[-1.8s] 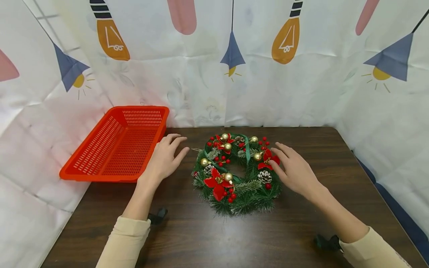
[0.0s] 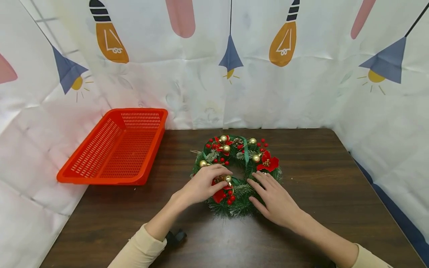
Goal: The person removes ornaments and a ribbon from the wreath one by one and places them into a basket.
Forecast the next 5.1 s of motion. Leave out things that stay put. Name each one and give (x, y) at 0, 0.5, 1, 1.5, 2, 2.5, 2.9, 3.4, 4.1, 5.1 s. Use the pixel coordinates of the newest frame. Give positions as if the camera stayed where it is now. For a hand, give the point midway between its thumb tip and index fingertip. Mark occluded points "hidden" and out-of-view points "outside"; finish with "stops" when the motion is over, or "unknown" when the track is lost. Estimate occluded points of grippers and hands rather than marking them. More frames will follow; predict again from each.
gold ball ornament: (228, 179) (227, 180) (226, 180) (223, 181) (221, 182) (220, 183) (221, 187) (221, 192) (225, 191) (219, 179)
left hand: (225, 182) (224, 183) (223, 183) (220, 184) (218, 188) (218, 189) (218, 192) (218, 196) (222, 196) (216, 183)

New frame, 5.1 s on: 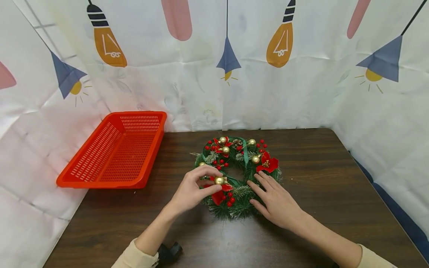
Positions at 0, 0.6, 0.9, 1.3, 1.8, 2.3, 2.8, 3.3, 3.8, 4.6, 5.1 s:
gold ball ornament: (219, 180) (200, 170) (192, 166) (184, 163) (176, 159) (171, 158) (166, 156) (153, 153) (140, 153) (128, 152) (128, 152)
left hand: (215, 184) (195, 173) (186, 168) (178, 165) (169, 161) (165, 160) (158, 157) (146, 153) (132, 153) (120, 150) (121, 150)

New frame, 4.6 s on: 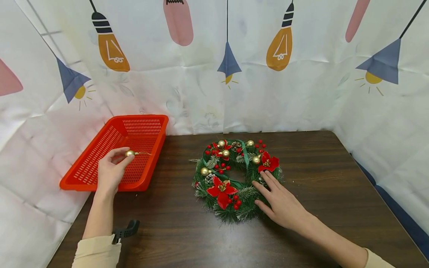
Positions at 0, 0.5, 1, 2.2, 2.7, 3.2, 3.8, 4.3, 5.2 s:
gold ball ornament: (130, 154) (130, 154) (127, 154) (141, 171) stops
left hand: (123, 153) (123, 153) (121, 152) (143, 151) (162, 155) (179, 162) (190, 166) (195, 169) (199, 173)

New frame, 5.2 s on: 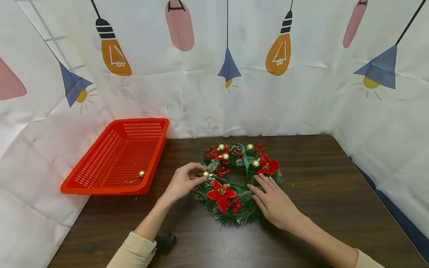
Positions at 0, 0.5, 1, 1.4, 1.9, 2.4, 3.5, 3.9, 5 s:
gold ball ornament: (206, 174) (205, 173) (209, 172) (214, 170) (219, 167) (222, 165) (220, 167) (217, 166) (189, 157)
left hand: (199, 176) (199, 175) (204, 174) (209, 173) (214, 170) (218, 168) (216, 169) (212, 168) (181, 158)

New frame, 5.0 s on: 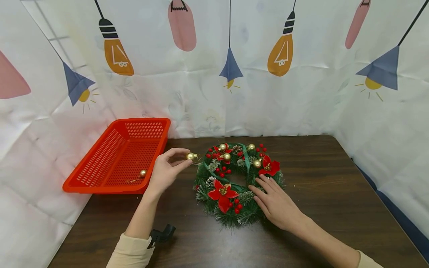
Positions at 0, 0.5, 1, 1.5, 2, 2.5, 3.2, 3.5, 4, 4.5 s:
gold ball ornament: (190, 156) (172, 155) (150, 154) (136, 157) (143, 163) (146, 166) stops
left hand: (183, 158) (163, 155) (141, 155) (128, 157) (128, 160) (131, 159) (138, 158) (140, 158) (142, 157) (146, 157)

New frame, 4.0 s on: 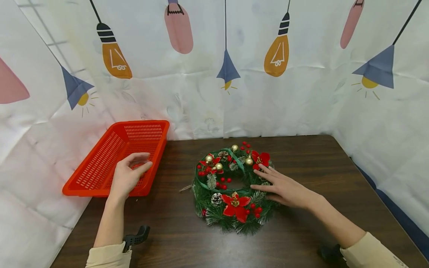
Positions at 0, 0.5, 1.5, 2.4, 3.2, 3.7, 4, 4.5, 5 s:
left hand: (141, 159) (145, 159) (171, 165) (177, 165) (190, 171) (202, 177) (205, 179) stops
right hand: (254, 194) (251, 186) (214, 208) (229, 203) (233, 195) stops

